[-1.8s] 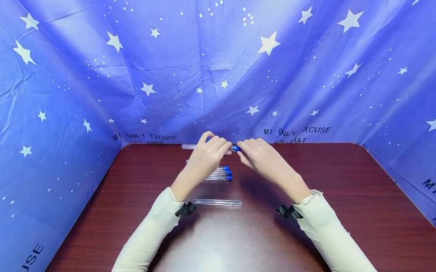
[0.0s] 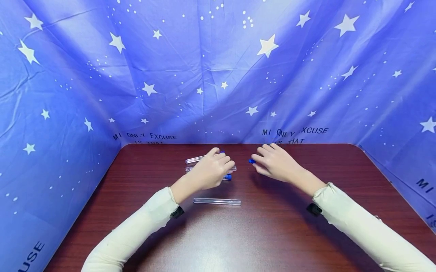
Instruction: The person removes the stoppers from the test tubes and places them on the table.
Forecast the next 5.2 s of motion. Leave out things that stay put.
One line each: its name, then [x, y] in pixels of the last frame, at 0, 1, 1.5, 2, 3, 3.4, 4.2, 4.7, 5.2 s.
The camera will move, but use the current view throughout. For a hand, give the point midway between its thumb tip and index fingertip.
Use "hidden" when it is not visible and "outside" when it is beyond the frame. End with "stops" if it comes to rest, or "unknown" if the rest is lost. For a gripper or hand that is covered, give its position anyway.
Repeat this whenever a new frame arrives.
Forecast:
clear test tube: [211, 168] [213, 185] [214, 189] [215, 191] stops
blue stopper: [251, 161] [261, 174] [259, 176] [260, 177] [258, 177] [258, 177] [258, 176] hidden hidden
left hand: [236, 168] [236, 186] [238, 189] [239, 190] [240, 192] [240, 193] [240, 192] [232, 178] [222, 176]
right hand: [260, 162] [269, 174] [267, 177] [267, 177] [266, 177] [266, 177] [265, 176] [249, 169] [237, 176]

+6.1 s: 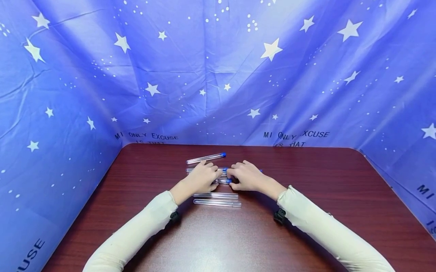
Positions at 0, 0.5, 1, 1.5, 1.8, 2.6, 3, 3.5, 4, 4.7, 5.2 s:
clear test tube: [209, 181] [209, 181] [210, 179] [212, 170] [216, 163] [223, 156] [222, 154] [222, 152] [220, 151] stops
blue stopper: [229, 181] [229, 182] [230, 179] [234, 171] [239, 165] [248, 158] [248, 156] [247, 155] [246, 156] stops
left hand: [223, 181] [224, 181] [224, 179] [232, 171] [238, 166] [248, 159] [248, 157] [248, 155] [246, 156] [245, 156] [241, 155]
right hand: [237, 184] [238, 185] [238, 182] [243, 174] [247, 168] [257, 161] [256, 160] [255, 157] [253, 160] stops

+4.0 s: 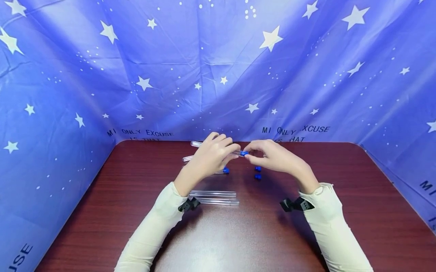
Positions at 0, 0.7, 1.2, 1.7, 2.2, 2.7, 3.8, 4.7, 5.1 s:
left hand: [244, 153] [243, 153] [239, 152] [235, 149] [236, 148] [235, 152] [242, 155] [236, 156] [235, 155]
right hand: [251, 157] [250, 157] [248, 156] [245, 152] [247, 149] [246, 153] [249, 161] [246, 160] [246, 158]

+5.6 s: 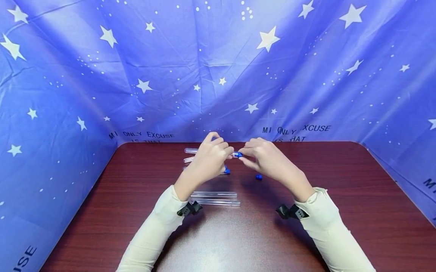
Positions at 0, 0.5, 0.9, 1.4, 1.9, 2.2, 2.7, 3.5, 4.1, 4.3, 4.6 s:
right hand: [246, 158] [244, 155] [247, 156] [253, 160] [252, 163] [254, 165] [251, 159] [250, 156] [251, 151] [252, 153] [252, 156]

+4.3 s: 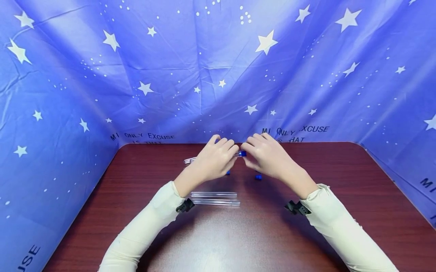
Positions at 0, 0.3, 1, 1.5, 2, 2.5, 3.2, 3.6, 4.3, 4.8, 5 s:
clear test tube: [216, 155] [215, 158] [213, 162] [214, 173] [213, 181] [212, 184] [212, 186] stops
blue stopper: [243, 153] [243, 156] [249, 163] [255, 172] [259, 179] [259, 182] stops
left hand: [241, 154] [242, 156] [237, 162] [241, 172] [238, 179] [238, 182] stops
right hand: [251, 153] [251, 157] [257, 164] [263, 174] [267, 180] stops

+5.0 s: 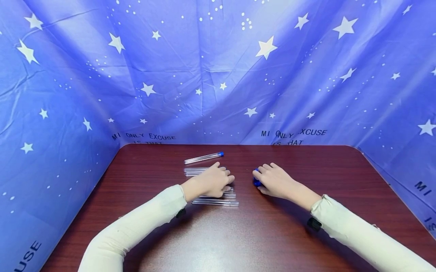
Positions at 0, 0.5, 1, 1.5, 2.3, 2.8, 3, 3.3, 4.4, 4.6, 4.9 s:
clear test tube with blue stopper: [207, 174] [207, 174] [207, 174] [207, 174] [207, 176] [207, 175] [208, 172] [211, 164] [220, 150] [221, 153] [220, 156]
left hand: [236, 185] [229, 174] [219, 172] [218, 174] [221, 177] [225, 177] [228, 175] [231, 168] [243, 154] [243, 157] [243, 161]
right hand: [264, 183] [255, 174] [239, 172] [235, 174] [234, 178] [236, 177] [236, 175] [240, 167] [252, 157] [252, 158] [251, 162]

